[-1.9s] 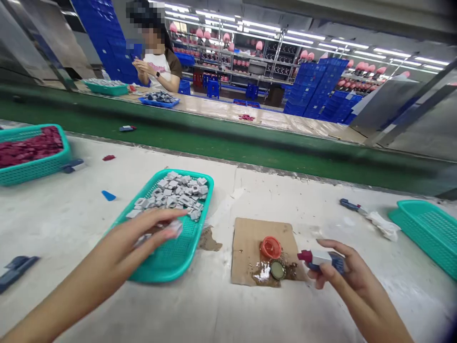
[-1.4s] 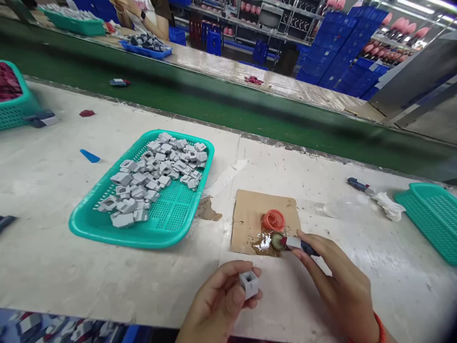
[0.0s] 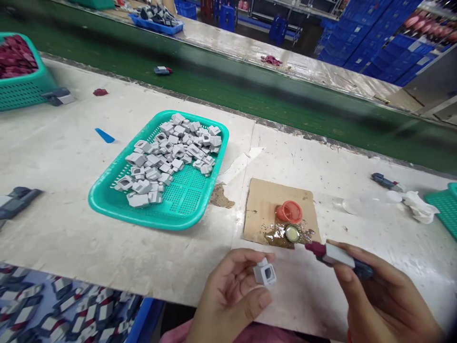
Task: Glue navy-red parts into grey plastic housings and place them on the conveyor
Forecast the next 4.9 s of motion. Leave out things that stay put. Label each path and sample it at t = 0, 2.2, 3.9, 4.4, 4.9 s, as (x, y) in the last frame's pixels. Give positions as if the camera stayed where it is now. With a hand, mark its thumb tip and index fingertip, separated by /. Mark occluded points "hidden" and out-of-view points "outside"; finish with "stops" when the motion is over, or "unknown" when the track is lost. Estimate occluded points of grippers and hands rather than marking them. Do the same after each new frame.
navy-red plastic part: hidden (203, 65) (330, 245) (308, 236) (315, 242)
right hand: (334, 267)/(345, 254) (236, 97)/(237, 92) (327, 252)/(325, 233) (312, 246)/(308, 233) (323, 255)/(322, 237)

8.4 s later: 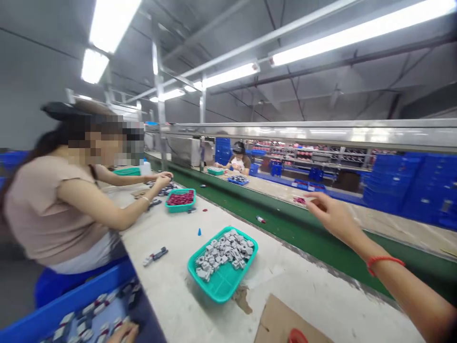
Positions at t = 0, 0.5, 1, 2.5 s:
navy-red plastic part: (261, 220) (261, 220) (266, 218) outside
right hand: (305, 205)/(302, 201) (269, 224)/(271, 219) (270, 223)/(272, 221) outside

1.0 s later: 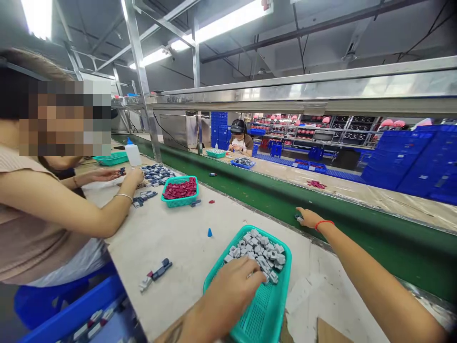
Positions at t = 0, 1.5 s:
navy-red plastic part: (298, 216) outside
right hand: (294, 218)/(295, 214) outside

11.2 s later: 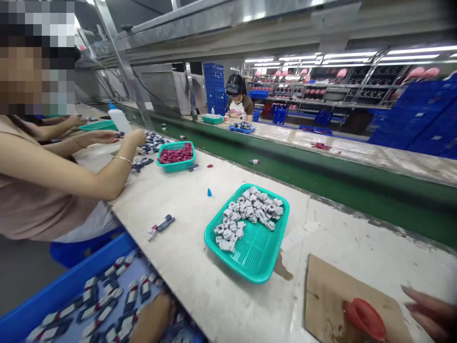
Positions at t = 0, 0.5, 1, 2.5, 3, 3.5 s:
navy-red plastic part: (254, 162) (254, 162) (269, 162) outside outside outside

